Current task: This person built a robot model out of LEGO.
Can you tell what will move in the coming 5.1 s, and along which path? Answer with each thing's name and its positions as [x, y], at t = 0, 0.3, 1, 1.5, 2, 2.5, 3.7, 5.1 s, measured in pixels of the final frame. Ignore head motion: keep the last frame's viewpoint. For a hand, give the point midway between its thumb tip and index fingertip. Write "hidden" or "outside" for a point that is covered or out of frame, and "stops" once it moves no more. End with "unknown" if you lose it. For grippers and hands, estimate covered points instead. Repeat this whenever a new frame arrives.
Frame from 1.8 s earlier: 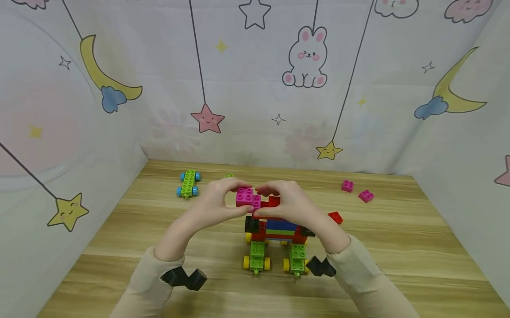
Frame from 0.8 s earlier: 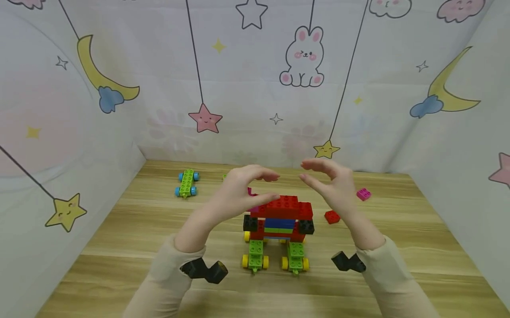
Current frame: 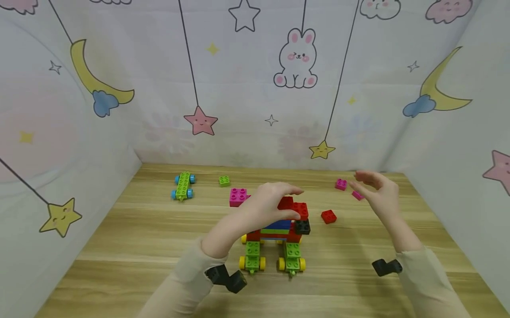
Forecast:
pink 2x2 brick: [359, 195] [359, 195] [359, 195] [358, 193] [359, 193] [360, 191] [327, 182] [309, 204]
right hand: [346, 178] [350, 182] [358, 186] [354, 188] [352, 190] [351, 189] [319, 181] [301, 205]

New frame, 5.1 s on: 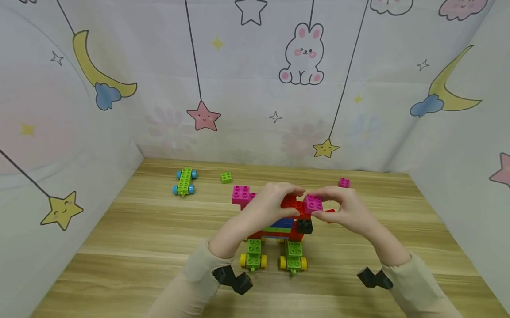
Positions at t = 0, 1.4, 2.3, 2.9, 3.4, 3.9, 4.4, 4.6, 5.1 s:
right hand: [304, 204] [303, 204] [308, 201] [321, 196] [333, 186] [342, 177] stops

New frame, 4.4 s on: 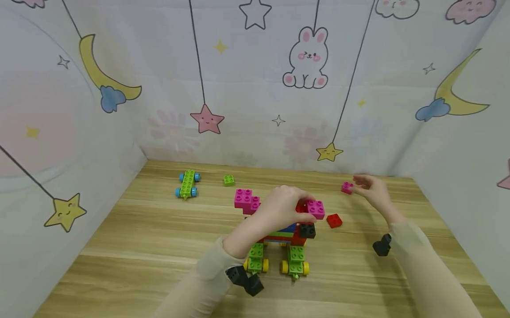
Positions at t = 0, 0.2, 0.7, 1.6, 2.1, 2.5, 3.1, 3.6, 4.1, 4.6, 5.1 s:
pink 2x2 brick: [347, 188] [347, 188] [348, 187] [348, 187] [349, 188] [348, 189] [347, 185] [341, 185] [339, 194] [330, 206] [329, 204]
right hand: [346, 181] [344, 182] [343, 184] [340, 186] [339, 188] [340, 188] [338, 184] [332, 184] [327, 193] [319, 202] [318, 202]

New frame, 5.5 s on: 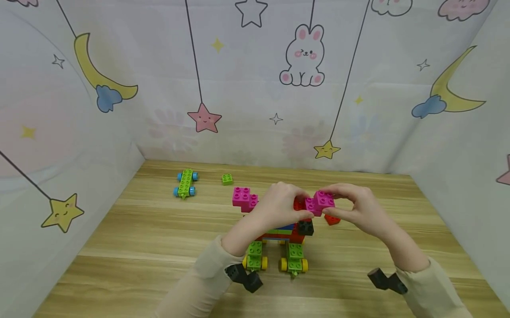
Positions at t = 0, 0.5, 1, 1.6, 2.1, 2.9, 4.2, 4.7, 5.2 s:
right hand: [316, 201] [315, 201] [315, 202] [315, 202] [315, 202] [315, 201] [331, 198] [332, 202] [328, 209]

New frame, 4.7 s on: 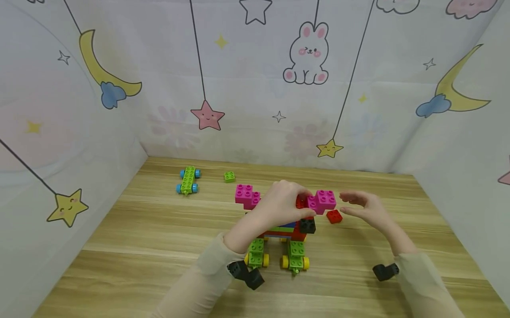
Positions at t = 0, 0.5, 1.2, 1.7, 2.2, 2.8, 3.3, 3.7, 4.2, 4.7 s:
red 2x2 brick: [335, 216] [335, 216] [334, 216] [334, 215] [334, 211] [337, 192] [337, 172] [319, 170] [296, 181] [287, 187]
left hand: [310, 205] [310, 205] [310, 204] [310, 204] [310, 201] [310, 186] [287, 175] [277, 174] [278, 181] [279, 186]
right hand: [334, 200] [330, 207] [326, 215] [327, 215] [326, 209] [330, 191] [329, 171] [313, 170] [290, 181] [280, 187]

